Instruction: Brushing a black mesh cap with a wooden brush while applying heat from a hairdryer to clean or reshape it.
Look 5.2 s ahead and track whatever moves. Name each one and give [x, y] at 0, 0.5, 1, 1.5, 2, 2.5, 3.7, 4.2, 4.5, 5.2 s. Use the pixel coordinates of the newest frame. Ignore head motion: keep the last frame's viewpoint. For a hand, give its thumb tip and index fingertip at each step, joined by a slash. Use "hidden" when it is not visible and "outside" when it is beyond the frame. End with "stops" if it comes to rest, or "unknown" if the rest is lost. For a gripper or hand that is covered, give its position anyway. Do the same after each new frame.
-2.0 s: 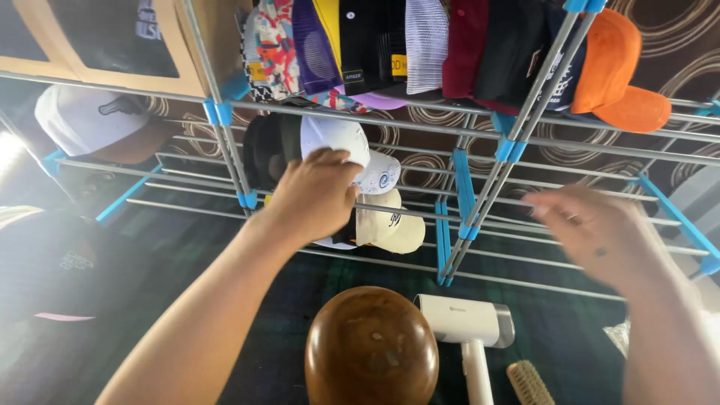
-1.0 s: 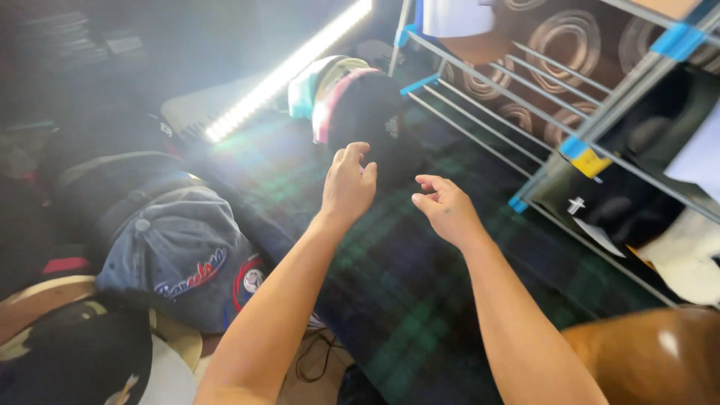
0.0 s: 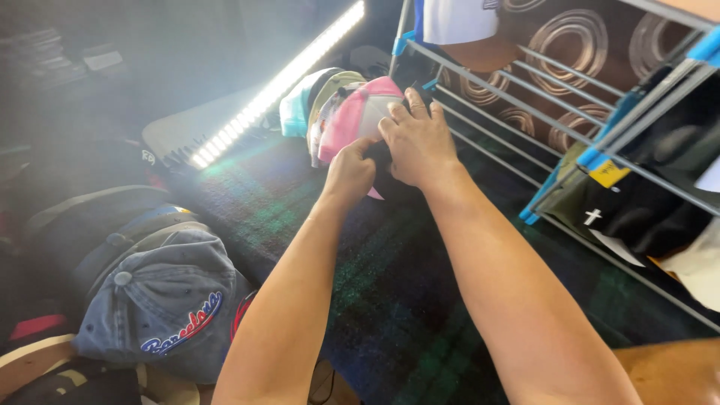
black mesh cap with orange diamond logo: [394, 158] [472, 215] hidden hidden hidden outside outside outside outside outside
left hand: [369, 164]/[383, 143] [404, 168]/[414, 153] outside outside outside outside outside outside/[703, 367] [695, 358]/[682, 362] [709, 372]/[693, 390]
right hand: [396, 166]/[388, 129] [421, 174]/[441, 159] outside outside outside outside outside outside outside outside

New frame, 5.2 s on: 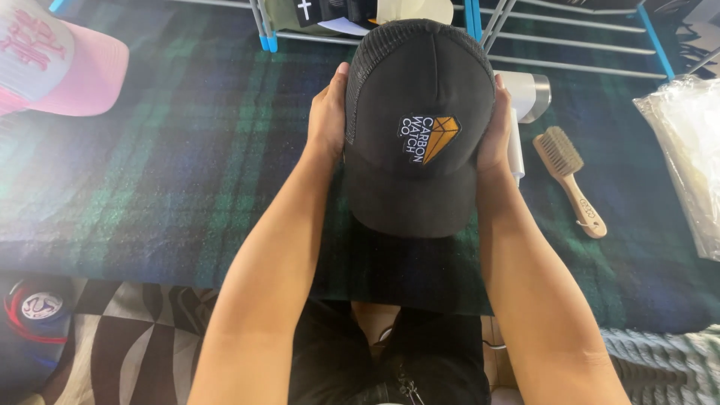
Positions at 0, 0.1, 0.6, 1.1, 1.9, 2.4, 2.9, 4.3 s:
wooden brush: [568, 179] [568, 179] [568, 179] [568, 179] [568, 179] [568, 179] [568, 179] [487, 66]
left hand: [343, 65]/[366, 91] [339, 62]/[365, 109] [332, 102]/[338, 85] [342, 72]/[345, 41] [342, 86]/[360, 76] [343, 86]/[359, 74] [331, 73]/[338, 56] [348, 83]/[354, 53]
right hand: [496, 82]/[482, 96] [498, 78]/[471, 81] [507, 116]/[488, 98] [503, 79]/[488, 50] [499, 105]/[496, 93] [499, 106]/[495, 90] [575, 170]/[595, 163] [524, 72]/[514, 68]

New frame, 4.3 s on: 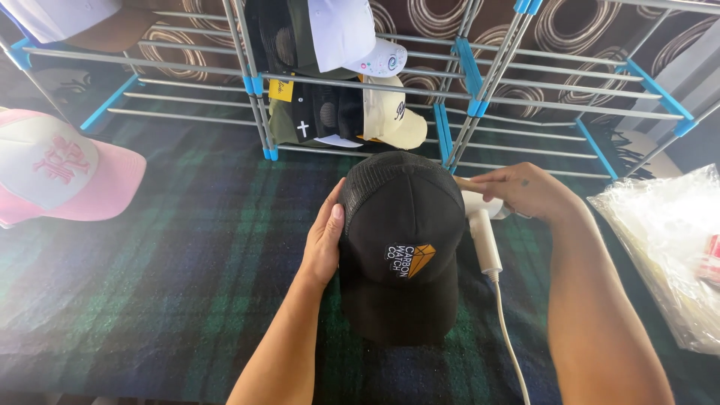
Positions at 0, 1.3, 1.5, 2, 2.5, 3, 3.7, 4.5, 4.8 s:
wooden brush: [459, 182] [505, 165] [481, 237] [477, 265] [506, 201] [482, 180] [508, 213] [577, 199] [588, 231]
white hairdryer: [480, 211] [480, 211] [480, 211] [480, 211] [480, 211] [480, 211] [480, 211] [552, 196] [560, 228]
right hand: [490, 190]/[481, 185] [529, 223]/[533, 197] [490, 277]/[490, 251] [487, 311]/[490, 282] [529, 262]/[536, 238] [505, 212]/[501, 197] [509, 242]/[516, 231] [544, 242]/[580, 243] [571, 273]/[592, 274]

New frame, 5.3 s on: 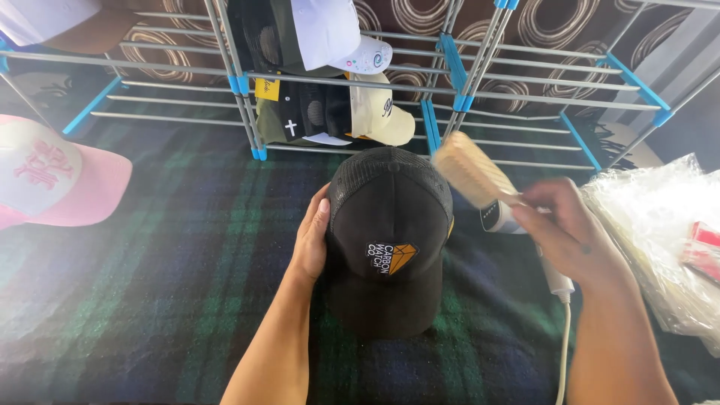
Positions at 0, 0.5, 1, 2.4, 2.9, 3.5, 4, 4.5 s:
wooden brush: [481, 178] [452, 180] [436, 148] [468, 147] [445, 173] [468, 236] [463, 258] [440, 156]
right hand: [524, 213]/[526, 202] [455, 178]/[455, 187] [457, 156]/[458, 155] [498, 173]/[495, 160] [484, 217]/[480, 198] [474, 277]/[476, 251] [455, 307]/[464, 282] [479, 178]/[470, 167]

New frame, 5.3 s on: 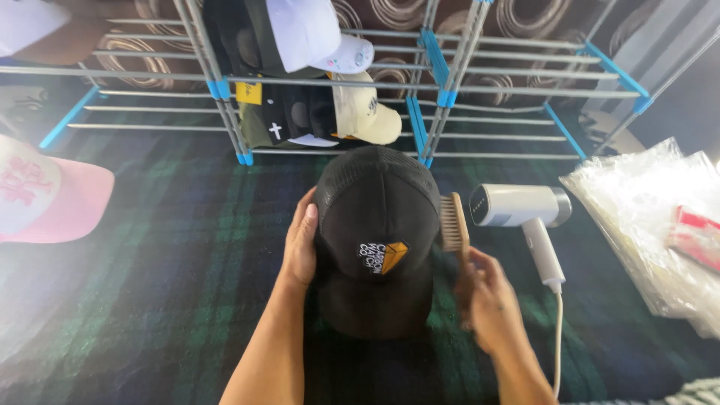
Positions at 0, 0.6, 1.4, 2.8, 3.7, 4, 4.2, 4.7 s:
wooden brush: [456, 231] [422, 136] [428, 132] [344, 140] [342, 124] [293, 216] [296, 147] [303, 220]
left hand: [313, 205]/[322, 188] [314, 204]/[320, 185] [295, 201]/[306, 188] [323, 137]/[328, 145] [316, 135]/[317, 138] [267, 218]/[272, 226] [279, 177]/[285, 172] [304, 256]/[289, 233]
right hand: [471, 262]/[468, 250] [451, 149]/[449, 142] [454, 141]/[453, 137] [401, 223]/[400, 199] [406, 219]/[403, 194] stops

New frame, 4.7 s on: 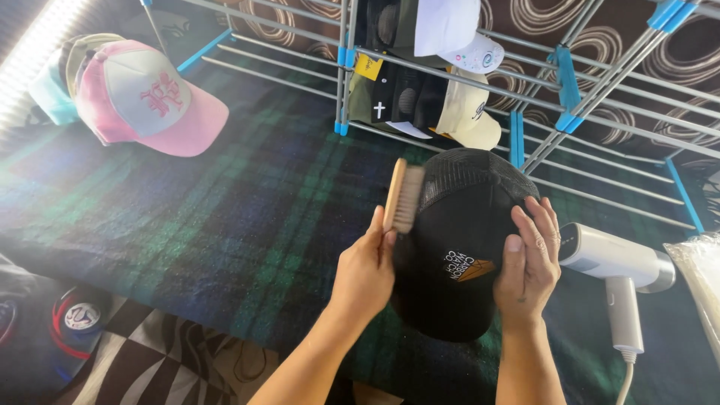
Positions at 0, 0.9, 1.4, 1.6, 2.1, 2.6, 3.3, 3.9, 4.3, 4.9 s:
wooden brush: [399, 202] [386, 188] [483, 156] [444, 142] [440, 154] [394, 200] [482, 176] [415, 157] [428, 151] [474, 127]
left hand: [393, 236]/[380, 210] [373, 220]/[368, 192] [446, 168]/[455, 162] [411, 156]/[412, 158] [405, 167]/[418, 154] [383, 236]/[374, 207] [428, 204]/[459, 172] [391, 191]/[390, 162] [377, 183]/[403, 150] [438, 121]/[443, 135]

